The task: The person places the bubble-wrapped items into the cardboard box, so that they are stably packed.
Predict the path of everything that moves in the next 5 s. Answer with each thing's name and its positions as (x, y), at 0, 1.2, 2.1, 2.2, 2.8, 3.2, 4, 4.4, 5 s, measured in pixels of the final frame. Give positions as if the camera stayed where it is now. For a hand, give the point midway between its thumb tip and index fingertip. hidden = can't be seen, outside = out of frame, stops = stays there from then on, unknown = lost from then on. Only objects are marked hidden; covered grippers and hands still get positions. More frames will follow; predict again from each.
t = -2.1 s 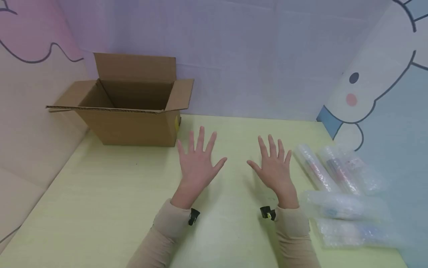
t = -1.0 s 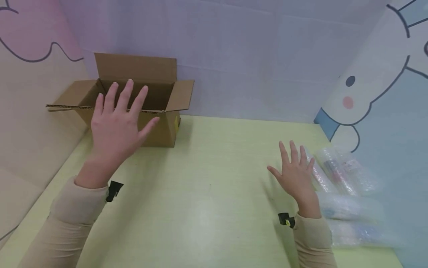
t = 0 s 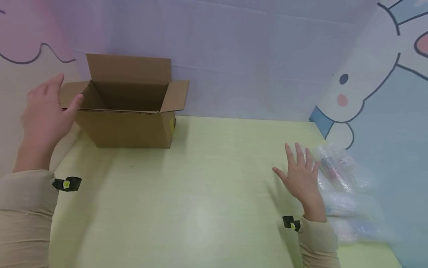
open cardboard box: (125, 105) (125, 105) (125, 105) (125, 105) (126, 105) (126, 104) (139, 106) (153, 107) (176, 108)
left hand: (68, 84) (75, 106) (76, 113) (76, 113) (78, 115) (79, 115) (96, 120) (114, 124) (140, 124)
right hand: (280, 156) (298, 166) (315, 172) (318, 173) (326, 182) (329, 198) stops

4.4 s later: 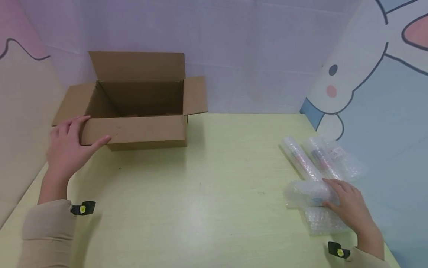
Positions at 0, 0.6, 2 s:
open cardboard box: (138, 106) (163, 107) (164, 107)
left hand: (96, 127) (125, 125) (120, 116)

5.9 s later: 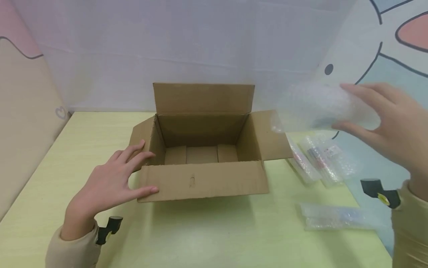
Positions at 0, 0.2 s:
bubble-wrapped white bottle with blue label: (324, 107) (285, 102)
right hand: (335, 104) (297, 102)

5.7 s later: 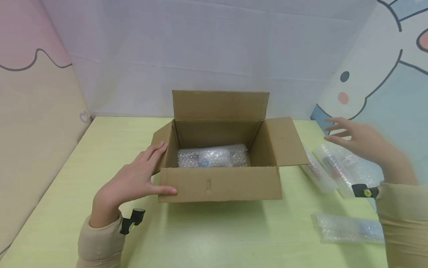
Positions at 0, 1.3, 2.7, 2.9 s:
bubble-wrapped slim pink tube: (317, 170) (318, 170) (338, 131) (348, 114)
right hand: (323, 130) (308, 160) (339, 131) (348, 115)

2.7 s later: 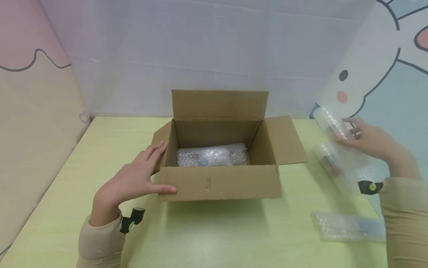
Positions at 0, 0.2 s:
bubble-wrapped slim pink tube: (336, 130) (346, 112)
right hand: (338, 129) (347, 114)

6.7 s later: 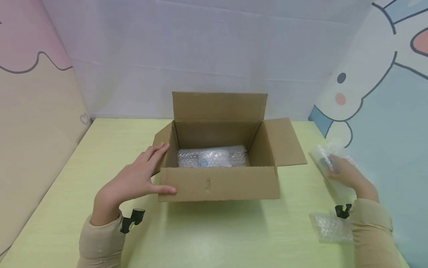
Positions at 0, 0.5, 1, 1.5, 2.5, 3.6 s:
bubble-wrapped dark and red tube: (332, 169) (333, 169) (333, 168) (337, 160) (338, 138) (280, 116)
right hand: (327, 164) (328, 166) (330, 164) (333, 156) (337, 136) (286, 120)

